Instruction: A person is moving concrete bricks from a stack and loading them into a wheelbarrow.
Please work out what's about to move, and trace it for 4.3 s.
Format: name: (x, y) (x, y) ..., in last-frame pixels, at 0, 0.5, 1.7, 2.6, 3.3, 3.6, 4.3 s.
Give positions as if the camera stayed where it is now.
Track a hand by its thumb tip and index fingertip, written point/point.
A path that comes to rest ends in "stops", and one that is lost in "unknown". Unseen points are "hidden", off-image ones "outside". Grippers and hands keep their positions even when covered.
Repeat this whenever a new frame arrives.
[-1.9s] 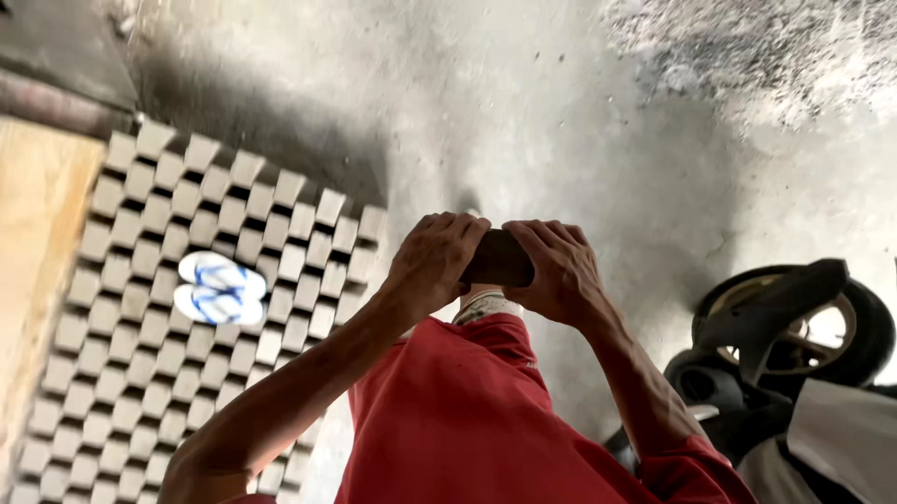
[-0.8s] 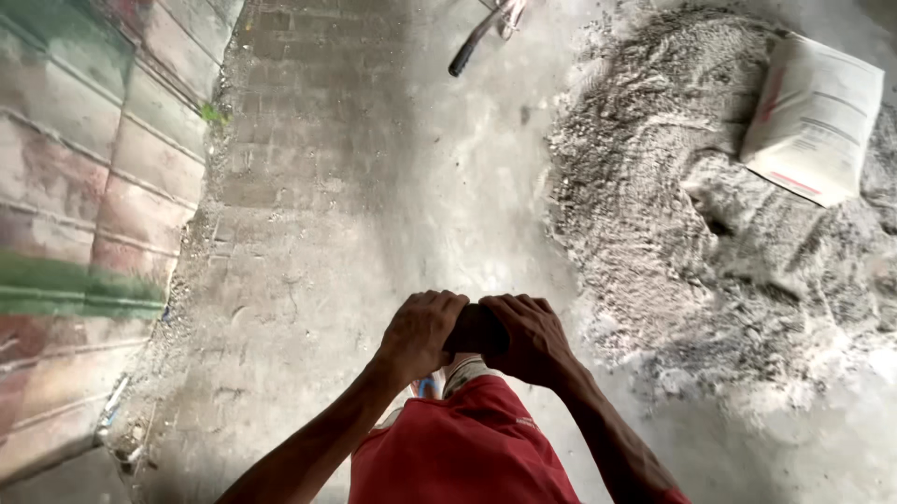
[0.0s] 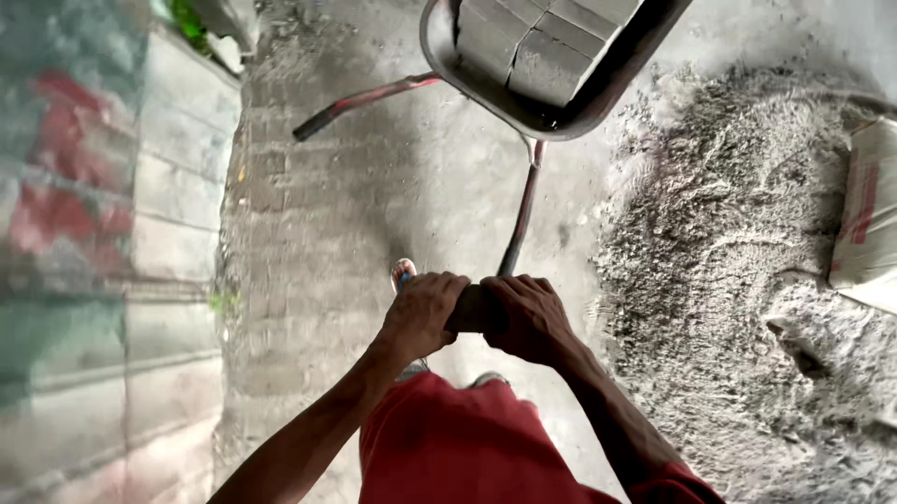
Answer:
gray concrete brick: (475, 309) (470, 114) outside outside outside hidden hidden
left hand: (452, 333)/(465, 284) (444, 122)/(467, 85) outside outside (540, 337)/(555, 356) (582, 483)/outside outside
right hand: (495, 338)/(482, 283) (473, 132)/(485, 82) (531, 8)/outside outside (534, 376)/(537, 390) outside outside

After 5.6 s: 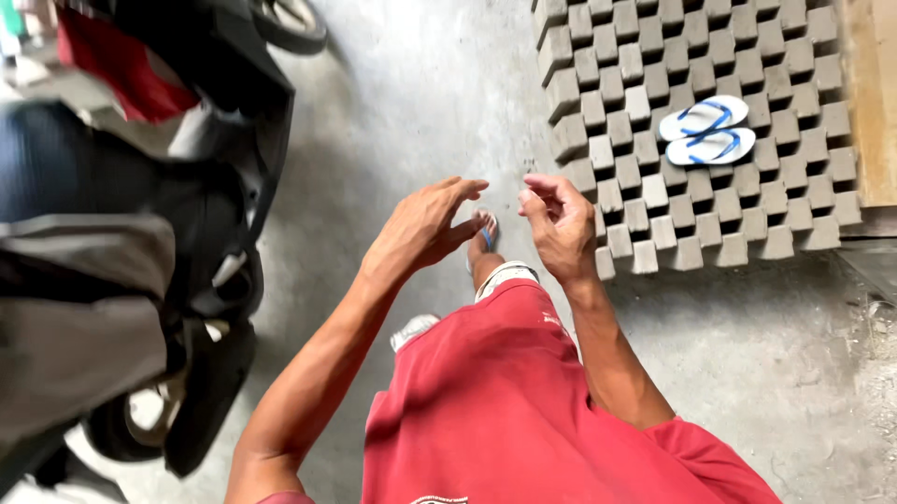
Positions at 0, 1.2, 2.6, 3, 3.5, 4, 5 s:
left hand: (478, 222)/(485, 188) outside outside outside outside outside outside/(544, 3)
right hand: (524, 192)/(526, 178) outside outside outside outside outside outside

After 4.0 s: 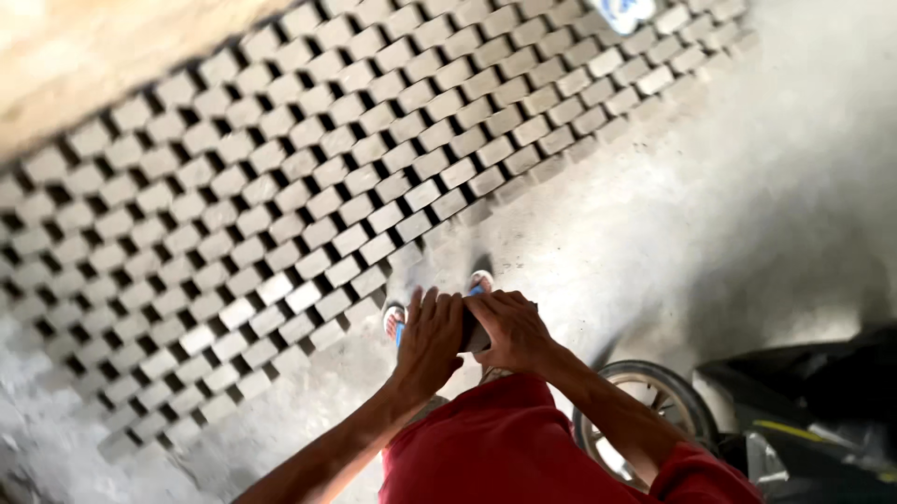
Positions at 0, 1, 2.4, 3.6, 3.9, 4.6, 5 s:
gray concrete brick: (472, 325) outside outside outside outside outside outside
left hand: (459, 366)/(460, 299) (876, 138)/outside outside outside outside outside outside
right hand: (477, 348)/(463, 306) outside outside outside outside outside outside

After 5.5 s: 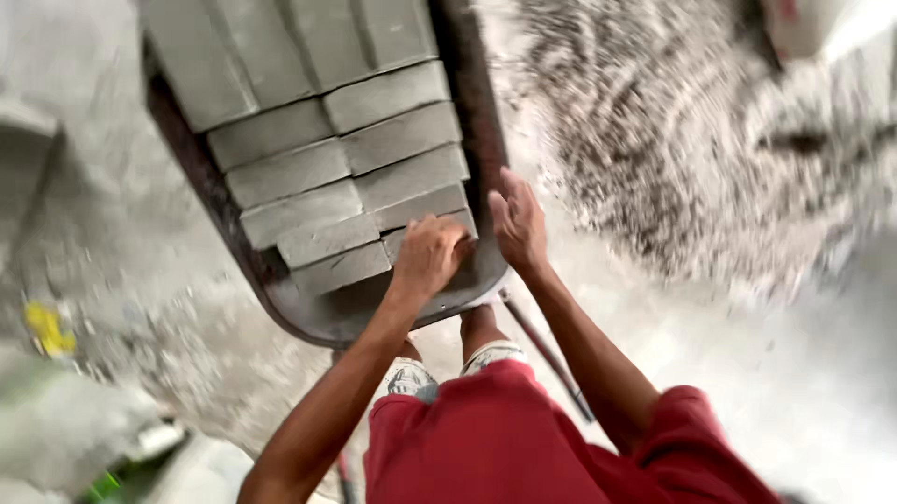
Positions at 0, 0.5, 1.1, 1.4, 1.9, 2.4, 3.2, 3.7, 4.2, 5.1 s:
left hand: (477, 238)/(464, 241) outside/(685, 501) outside outside outside outside outside outside outside outside
right hand: (491, 193)/(502, 169) outside outside outside outside outside outside outside outside outside

